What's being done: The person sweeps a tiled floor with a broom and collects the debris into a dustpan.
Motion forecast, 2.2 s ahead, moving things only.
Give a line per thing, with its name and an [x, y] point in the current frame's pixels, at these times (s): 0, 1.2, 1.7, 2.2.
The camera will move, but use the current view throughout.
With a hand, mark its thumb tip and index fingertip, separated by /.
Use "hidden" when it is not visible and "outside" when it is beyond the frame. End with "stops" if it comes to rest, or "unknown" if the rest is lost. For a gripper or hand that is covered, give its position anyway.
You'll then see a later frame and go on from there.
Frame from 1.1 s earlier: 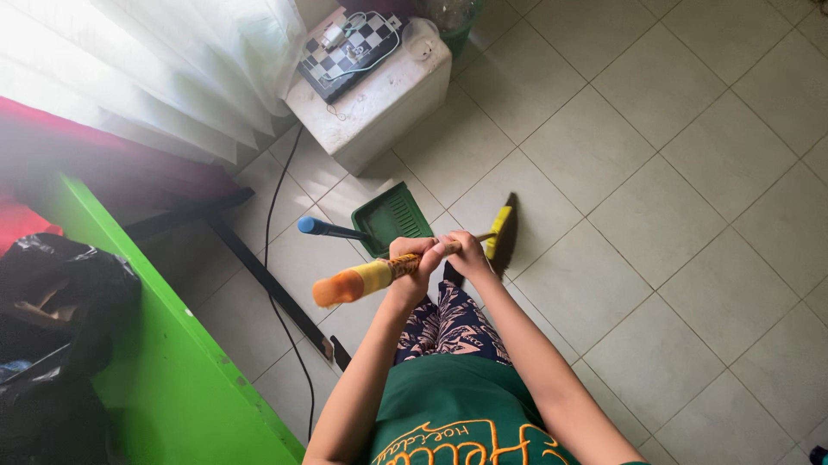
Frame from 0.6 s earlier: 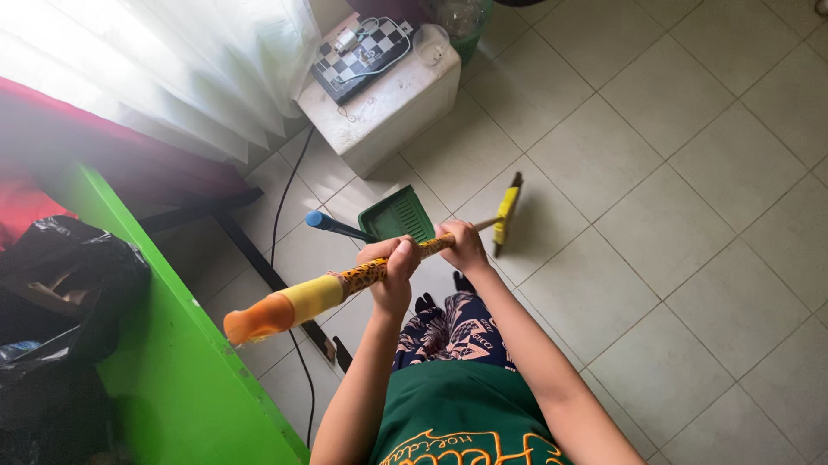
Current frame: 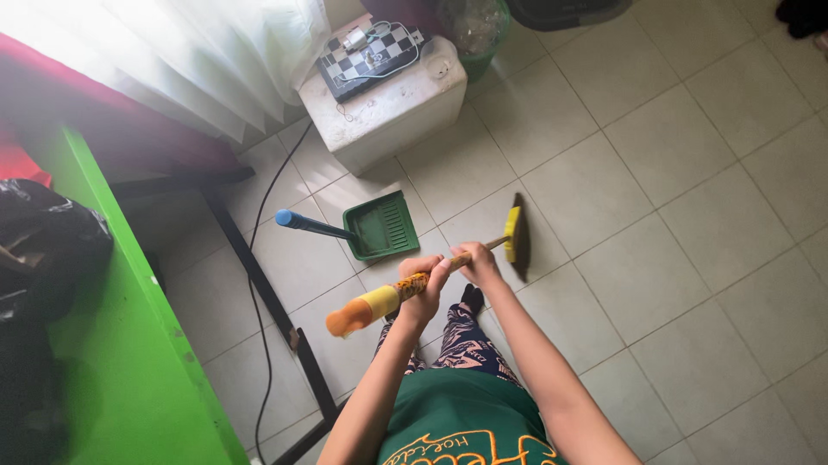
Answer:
yellow broom with orange patterned handle: [455, 261] [482, 240] [465, 231] [466, 210]
left hand: [447, 259]/[437, 281] [482, 242]/[484, 265] [479, 233]/[473, 256] [460, 213]/[466, 232]
right hand: [451, 251]/[463, 258] [470, 230]/[482, 233] [444, 230]/[457, 233] [460, 201]/[472, 202]

